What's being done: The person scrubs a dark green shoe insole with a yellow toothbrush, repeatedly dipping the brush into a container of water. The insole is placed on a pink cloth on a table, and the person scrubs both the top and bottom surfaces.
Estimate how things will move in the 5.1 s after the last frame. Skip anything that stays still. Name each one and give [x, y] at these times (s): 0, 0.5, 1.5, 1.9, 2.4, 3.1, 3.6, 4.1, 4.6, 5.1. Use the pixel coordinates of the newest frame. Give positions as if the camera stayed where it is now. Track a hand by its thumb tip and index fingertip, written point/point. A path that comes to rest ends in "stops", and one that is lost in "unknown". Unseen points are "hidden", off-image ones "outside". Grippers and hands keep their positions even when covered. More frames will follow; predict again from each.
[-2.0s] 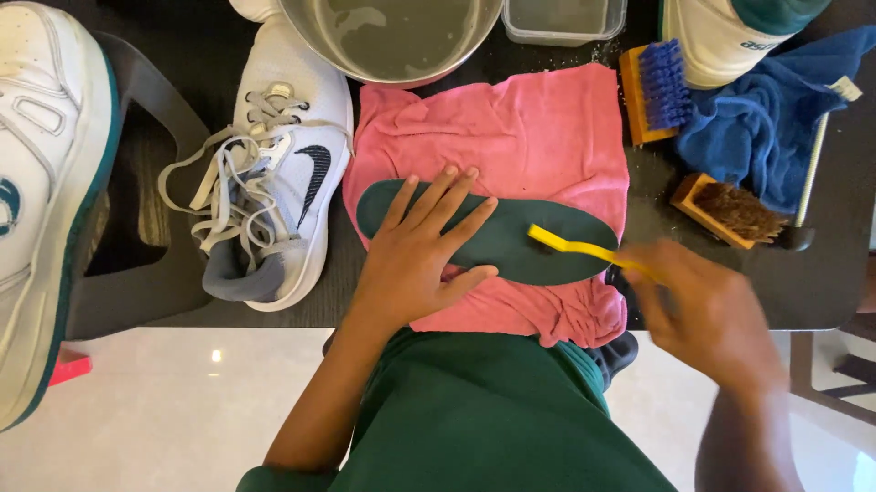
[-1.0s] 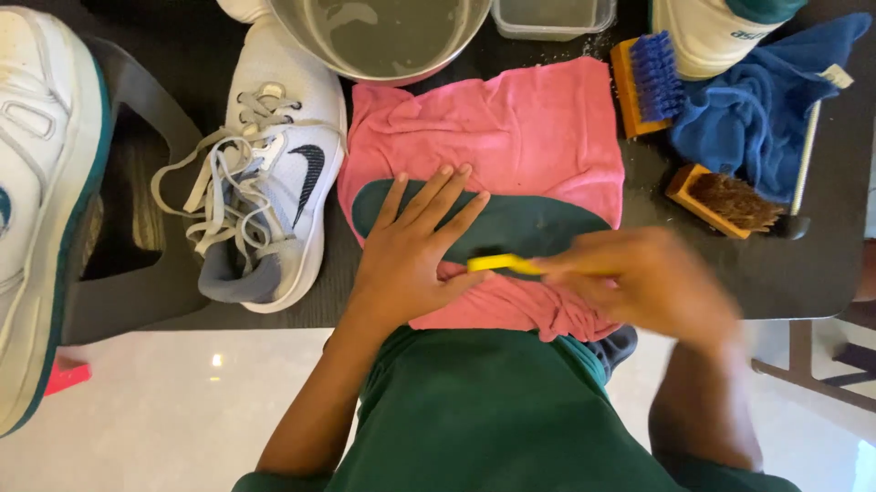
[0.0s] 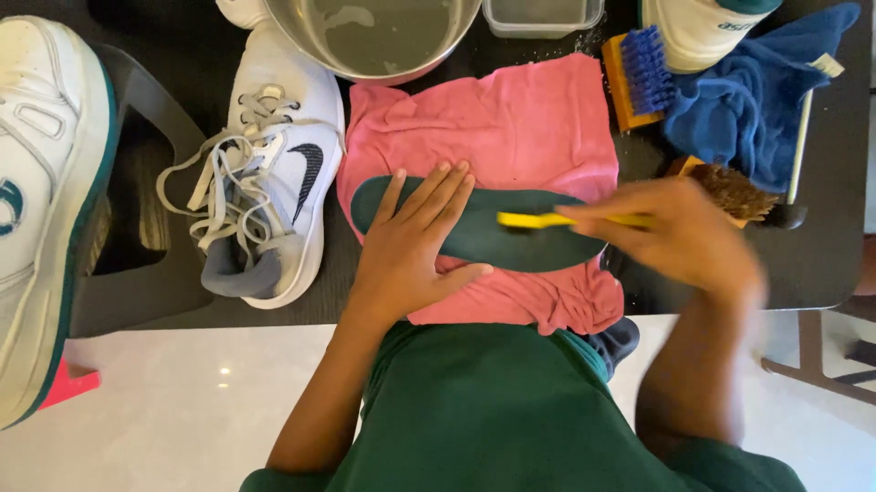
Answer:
yellow toothbrush: [572, 219] [539, 208] [616, 235] [613, 242] [569, 216] [596, 222] [557, 257] [544, 258] [581, 240] [614, 220]
left hand: [489, 265]/[471, 178] [486, 267]/[470, 180] [482, 254]/[467, 184] [483, 256]/[466, 191] [484, 254]/[479, 200] [484, 255]/[475, 195] [481, 267]/[476, 194] [484, 277]/[473, 195] [483, 278]/[473, 194] [481, 280]/[468, 189]
right hand: [580, 236]/[559, 211] [537, 220]/[521, 196] [626, 253]/[606, 228] [621, 261]/[601, 230] [577, 225]/[560, 200] [605, 230]/[584, 216] [566, 265]/[539, 253] [554, 264]/[531, 253] [591, 243]/[580, 237] [633, 219]/[618, 222]

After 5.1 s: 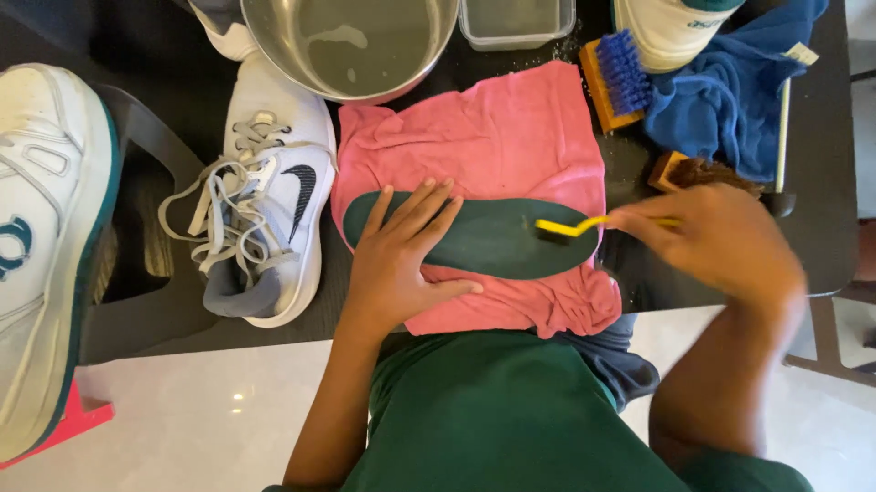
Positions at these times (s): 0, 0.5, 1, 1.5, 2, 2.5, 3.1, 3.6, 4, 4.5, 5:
yellow toothbrush: [606, 220] [576, 248] [564, 232] [517, 220] [519, 240] [643, 175] [659, 172] [552, 74] [417, 15] outside outside
dark green shoe insole: [472, 236] [472, 236] [472, 236] [472, 236] [472, 236] [476, 236] [464, 201] [478, 200] stops
left hand: [480, 286]/[461, 198] [480, 288]/[456, 192] [481, 286]/[461, 198] [483, 285]/[457, 192] [480, 287]/[457, 192] [480, 246]/[464, 189] [470, 240]/[447, 258] [424, 166]/[378, 95] [413, 128]/[386, 72] [440, 145]/[454, 134] [531, 112]/[526, 56]
right hand: [624, 218]/[610, 221] [587, 261]/[574, 246] [573, 243]/[561, 227] [521, 224]/[513, 219] [526, 246]/[512, 241] [655, 191]/[645, 168] [667, 179]/[641, 180] [570, 114]/[559, 47] [439, 36]/[439, 28] outside [598, 15]/[593, 5]

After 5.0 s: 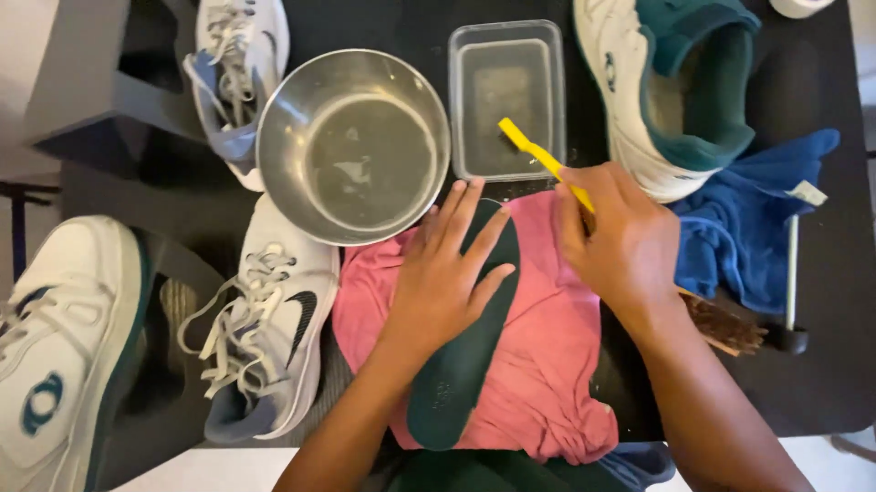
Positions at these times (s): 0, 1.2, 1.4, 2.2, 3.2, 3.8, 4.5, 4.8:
yellow toothbrush: [552, 164] [599, 161] [580, 191] [466, 408] [448, 396] [463, 402] [442, 362] [429, 372]
dark green shoe insole: [468, 325] [432, 341] [414, 352] [399, 350] stops
left hand: [511, 262]/[506, 212] [357, 301]/[344, 275] [405, 366]/[336, 336] [456, 421]/[366, 318] [458, 419]/[379, 321] [454, 421]/[379, 324] [459, 424]/[365, 318] [456, 424]/[366, 318]
right hand: [570, 186]/[565, 177] [618, 186]/[618, 174] [614, 224]/[603, 193] [508, 463]/[481, 434] [496, 431]/[462, 415] [500, 446]/[479, 430] [457, 384]/[458, 392] [441, 388]/[443, 397]

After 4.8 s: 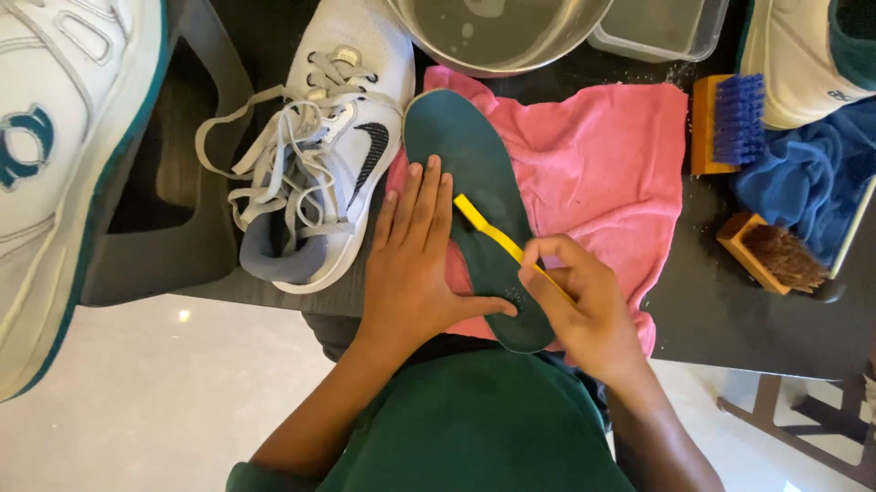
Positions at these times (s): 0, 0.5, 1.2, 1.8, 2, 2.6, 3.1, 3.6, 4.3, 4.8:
yellow toothbrush: [513, 249] [537, 282] [605, 267] [812, 266] [781, 287] [669, 173] [637, 188] [649, 187] [597, 231] [647, 184]
dark green shoe insole: [483, 219] [483, 219] [504, 237] [595, 244] [577, 214] [561, 199] stops
left hand: [520, 312]/[446, 176] [517, 316]/[444, 178] [492, 232]/[465, 177] [588, 210]/[595, 188] [578, 221]/[586, 179] [570, 285]/[544, 184] [573, 283]/[546, 184] [575, 284]/[547, 187] [573, 306]/[544, 189] [568, 311]/[544, 190]
right hand: [526, 268]/[524, 278] [559, 312]/[546, 296] [616, 298]/[609, 273] [827, 267]/[803, 276] [744, 269]/[796, 300] [598, 196]/[659, 181] [577, 220]/[630, 205] [580, 230]/[621, 209] [527, 272]/[591, 252] [581, 212]/[655, 203]

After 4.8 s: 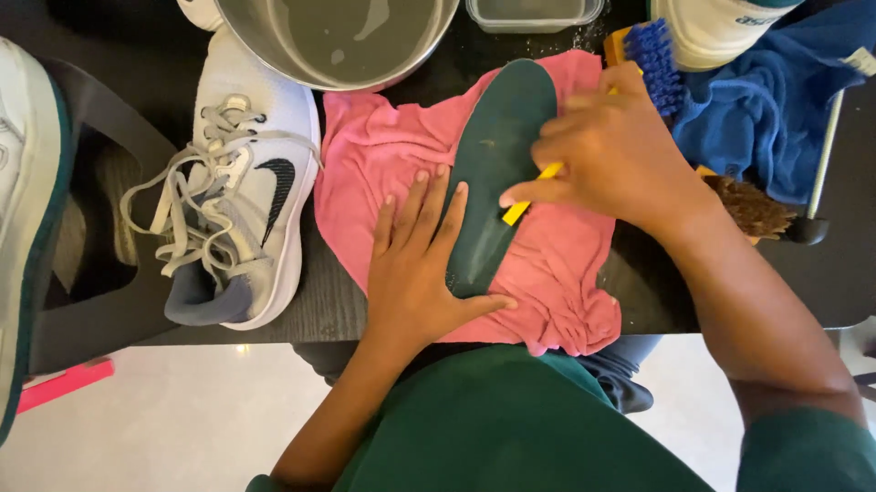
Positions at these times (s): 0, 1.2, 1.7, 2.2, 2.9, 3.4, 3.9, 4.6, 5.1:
yellow toothbrush: [561, 161] [515, 203] [556, 170] [597, 109] [581, 115] [505, 217] [589, 117] [624, 143] [554, 180]
left hand: [516, 302]/[461, 187] [516, 309]/[458, 187] [513, 306]/[462, 184] [515, 305]/[461, 184] [517, 306]/[462, 186] [517, 308]/[460, 188] [513, 307]/[462, 186] [507, 306]/[462, 193] [511, 211]/[514, 189]
right hand: [501, 202]/[575, 178] [473, 257]/[501, 224] [489, 224]/[544, 190] [513, 161]/[576, 136] [498, 160]/[571, 141] [453, 280]/[505, 241] [510, 163]/[581, 143] [539, 163]/[604, 158] [539, 187]/[556, 167]

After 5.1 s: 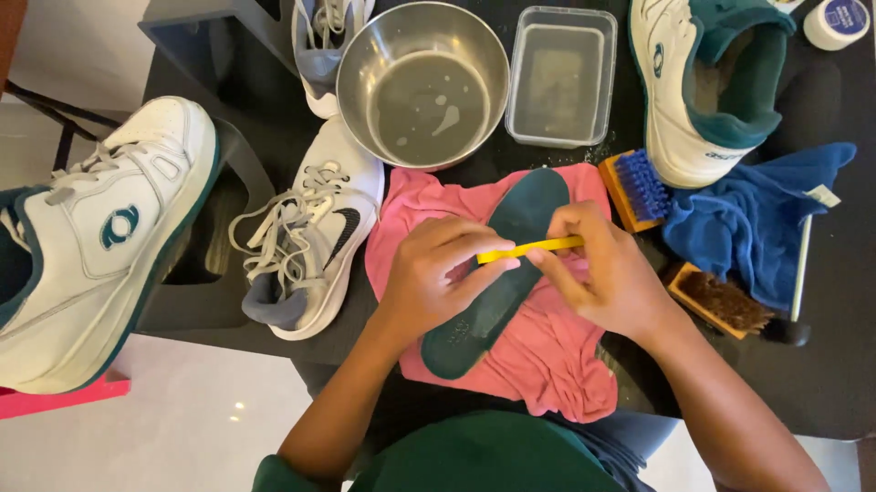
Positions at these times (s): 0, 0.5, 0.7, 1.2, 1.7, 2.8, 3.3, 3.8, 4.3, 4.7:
yellow toothbrush: [547, 246] [552, 175] [522, 140] [483, 139] [491, 128] [608, 129] [607, 126] [607, 130] [634, 99] [656, 152]
left hand: [513, 264]/[516, 246] [444, 175]/[427, 153] [418, 172]/[419, 157] [408, 167]/[415, 151] [405, 166]/[416, 152] [562, 185]/[557, 123] [557, 179]/[557, 130] [552, 181]/[554, 134] [526, 205]/[530, 170] [517, 255]/[519, 211]
right hand: [538, 253]/[551, 238] [584, 208]/[589, 189] [555, 186]/[563, 157] [511, 174]/[519, 153] [520, 159]/[529, 135] [626, 162]/[627, 148] [635, 169]/[631, 157] [640, 166]/[634, 157] [677, 148]/[679, 109] [712, 175]/[697, 157]

